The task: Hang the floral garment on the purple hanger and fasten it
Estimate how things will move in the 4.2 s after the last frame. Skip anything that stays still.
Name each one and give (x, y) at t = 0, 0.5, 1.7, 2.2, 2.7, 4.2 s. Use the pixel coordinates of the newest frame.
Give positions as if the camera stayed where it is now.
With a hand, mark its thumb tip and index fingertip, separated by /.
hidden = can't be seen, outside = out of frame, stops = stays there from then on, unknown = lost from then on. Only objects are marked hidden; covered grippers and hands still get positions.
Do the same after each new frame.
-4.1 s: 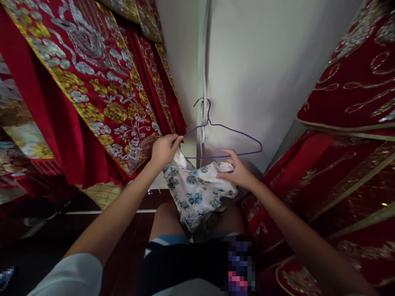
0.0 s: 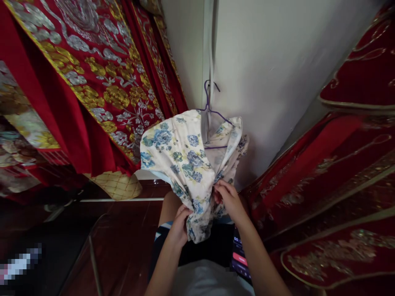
white floral garment: (194, 171) (198, 168) (201, 163) (203, 166) (210, 165) (207, 172)
purple wire hanger: (209, 125) (209, 125) (209, 125) (209, 125) (200, 126) (207, 125)
right hand: (213, 184)/(216, 194) (218, 185)/(220, 195) (211, 127)/(211, 135) (208, 146)/(211, 152) (208, 178)/(211, 183) (225, 137)/(231, 138)

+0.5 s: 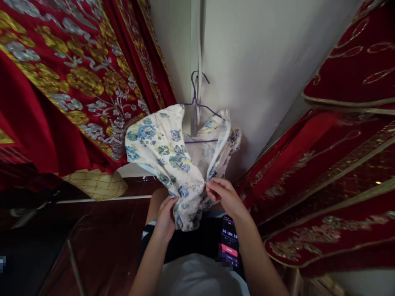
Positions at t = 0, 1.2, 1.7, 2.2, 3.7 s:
white floral garment: (185, 164) (189, 160) (190, 162) (199, 161) (195, 168)
right hand: (206, 181)/(208, 191) (199, 121)/(199, 130) (196, 141)/(200, 148) (196, 175)/(199, 180) (214, 132)/(220, 134)

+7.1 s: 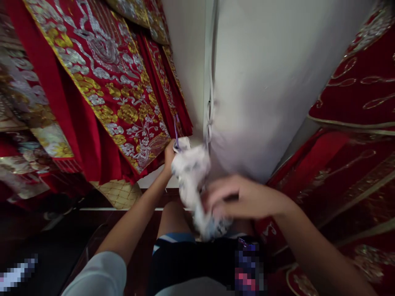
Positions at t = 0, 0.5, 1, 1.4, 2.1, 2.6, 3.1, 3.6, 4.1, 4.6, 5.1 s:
white floral garment: (194, 183) (166, 226) (213, 174) (216, 180) (206, 177) (211, 177) (210, 176) (211, 180) (210, 178) (216, 202) (209, 231)
purple wire hanger: (177, 140) (200, 132) (228, 123) (214, 138) (215, 139) (215, 139) (215, 139) (215, 139) (207, 138) (213, 138) (213, 138)
right hand: (221, 207)/(211, 204) (226, 175)/(222, 183) (271, 142)/(268, 145) (266, 152)/(262, 155) (213, 189)/(217, 200) (212, 193)/(210, 202) (220, 139)/(220, 145) (218, 151)/(218, 159) (217, 184)/(218, 192) (221, 216)/(220, 209) (214, 222)/(207, 219)

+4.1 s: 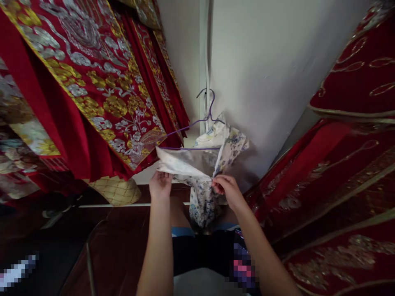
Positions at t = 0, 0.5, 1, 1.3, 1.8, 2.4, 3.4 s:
white floral garment: (207, 173) (213, 196) (205, 226) (218, 202) (193, 180) (209, 180) (207, 187)
purple wire hanger: (204, 132) (208, 131) (208, 131) (208, 131) (208, 131) (222, 132) (218, 134)
left hand: (160, 165)/(162, 170) (205, 184)/(208, 189) (212, 200)/(217, 201) (191, 207)/(187, 210) (167, 179)/(166, 177) (174, 159)/(178, 164) (183, 137)/(188, 135)
right hand: (214, 179)/(214, 186) (217, 210)/(217, 203) (210, 217)/(204, 214) (233, 176)/(233, 175) (213, 151)/(210, 147) (230, 151)/(232, 158) (226, 168)/(222, 159)

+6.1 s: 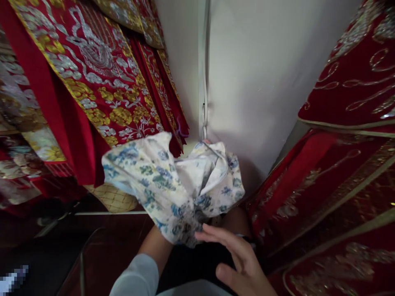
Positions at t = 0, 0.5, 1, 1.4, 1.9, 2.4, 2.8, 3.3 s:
white floral garment: hidden hidden (199, 185) (197, 182) (197, 182) (203, 180) (202, 177) (206, 179)
right hand: (216, 275)/(206, 228) (214, 232)/(203, 227) (213, 209)/(213, 217) (211, 207)/(213, 214) (213, 207)/(218, 219) (209, 209)/(211, 221) (209, 155)/(209, 162) (212, 145)/(211, 151)

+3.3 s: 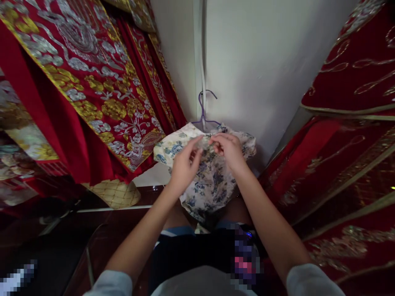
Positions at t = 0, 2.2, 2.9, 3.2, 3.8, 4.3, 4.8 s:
white floral garment: (207, 171) (214, 190) (199, 182) (201, 184) (206, 174) (214, 171) (212, 171)
left hand: (205, 161)/(206, 151) (192, 208)/(192, 207) (168, 166)/(166, 174) (176, 162)/(172, 169) (178, 135)/(179, 135) (160, 137)/(162, 139) (162, 154)/(161, 149)
right hand: (212, 137)/(211, 142) (226, 154)/(225, 152) (217, 153)/(221, 157) (220, 156)/(222, 159) (239, 141)/(244, 129) (245, 134)/(241, 141) (267, 140)/(249, 140)

